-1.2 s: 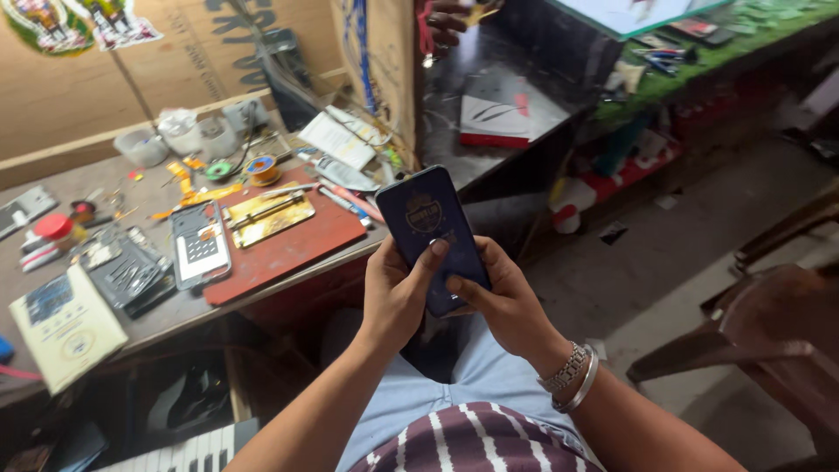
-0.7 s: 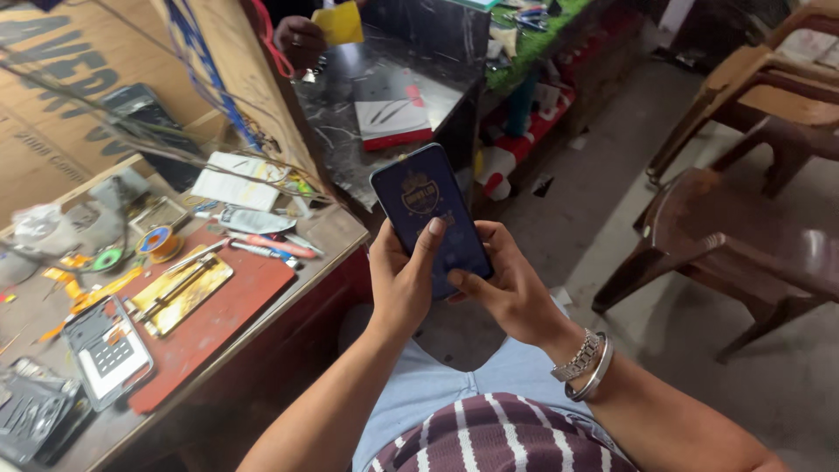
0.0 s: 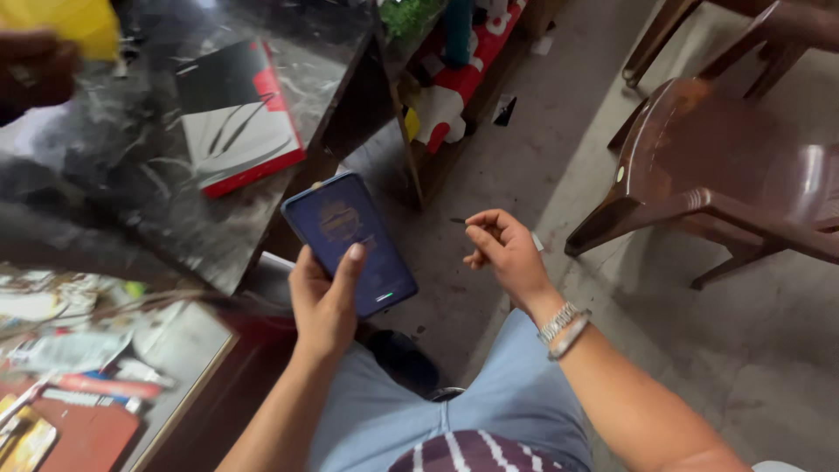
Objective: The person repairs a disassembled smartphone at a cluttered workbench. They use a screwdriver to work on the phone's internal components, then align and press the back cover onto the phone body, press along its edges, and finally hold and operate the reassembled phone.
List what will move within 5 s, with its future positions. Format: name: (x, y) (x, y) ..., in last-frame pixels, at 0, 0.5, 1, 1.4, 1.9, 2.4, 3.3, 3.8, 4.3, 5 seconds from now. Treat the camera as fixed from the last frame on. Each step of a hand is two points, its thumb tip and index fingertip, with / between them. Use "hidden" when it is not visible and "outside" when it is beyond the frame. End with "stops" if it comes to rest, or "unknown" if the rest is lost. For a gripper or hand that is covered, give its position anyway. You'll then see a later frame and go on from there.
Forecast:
dark blue smartphone: (350, 245) (404, 233) (410, 214) (410, 254) (415, 252) (421, 247) (393, 256) (174, 434) (176, 470) outside
bunch of yellow rubber bands: hidden hidden hidden hidden hidden hidden hidden (228, 402) (211, 424) outside
left hand: (356, 247)/(352, 235) (407, 232)/(406, 227) (410, 214)/(409, 211) (410, 254)/(400, 240) (416, 248)/(414, 241) (423, 243)/(419, 237) (396, 261)/(389, 232) (168, 437)/(165, 403) (167, 471)/(158, 446) outside
right hand: (464, 223)/(462, 218) (437, 119)/(435, 113) (402, 72)/(399, 75) (399, 96)/(399, 83) (404, 91)/(411, 80) (420, 72)/(418, 67) (416, 256)/(398, 263) (266, 326)/(248, 322) (237, 338)/(217, 336) (85, 403)/(51, 394)

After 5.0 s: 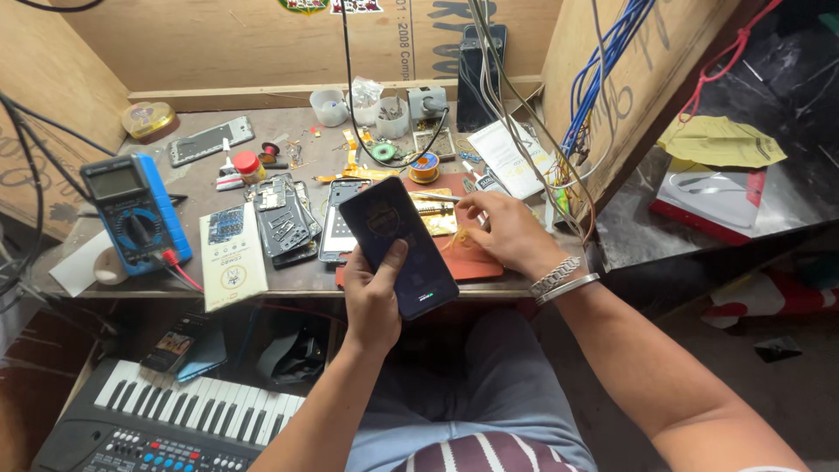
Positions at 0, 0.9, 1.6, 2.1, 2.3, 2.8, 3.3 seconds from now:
dark blue smartphone: (399, 248) (448, 262) (456, 286) (424, 239) (344, 174) (380, 228) (450, 291)
single thin rubber band: hidden hidden (533, 210) (457, 266) (400, 234) (477, 246) hidden
left hand: (399, 244)/(398, 229) (442, 256)/(450, 240) (462, 288)/(465, 262) (433, 244)/(424, 223) (343, 179)/(331, 165) (391, 232)/(372, 212) (444, 301)/(447, 278)
right hand: (455, 219)/(449, 199) (476, 253)/(470, 245) (528, 231)/(496, 191) (466, 340)/(445, 301) (478, 339)/(484, 362) (578, 224)/(461, 225) (493, 283)/(439, 262)

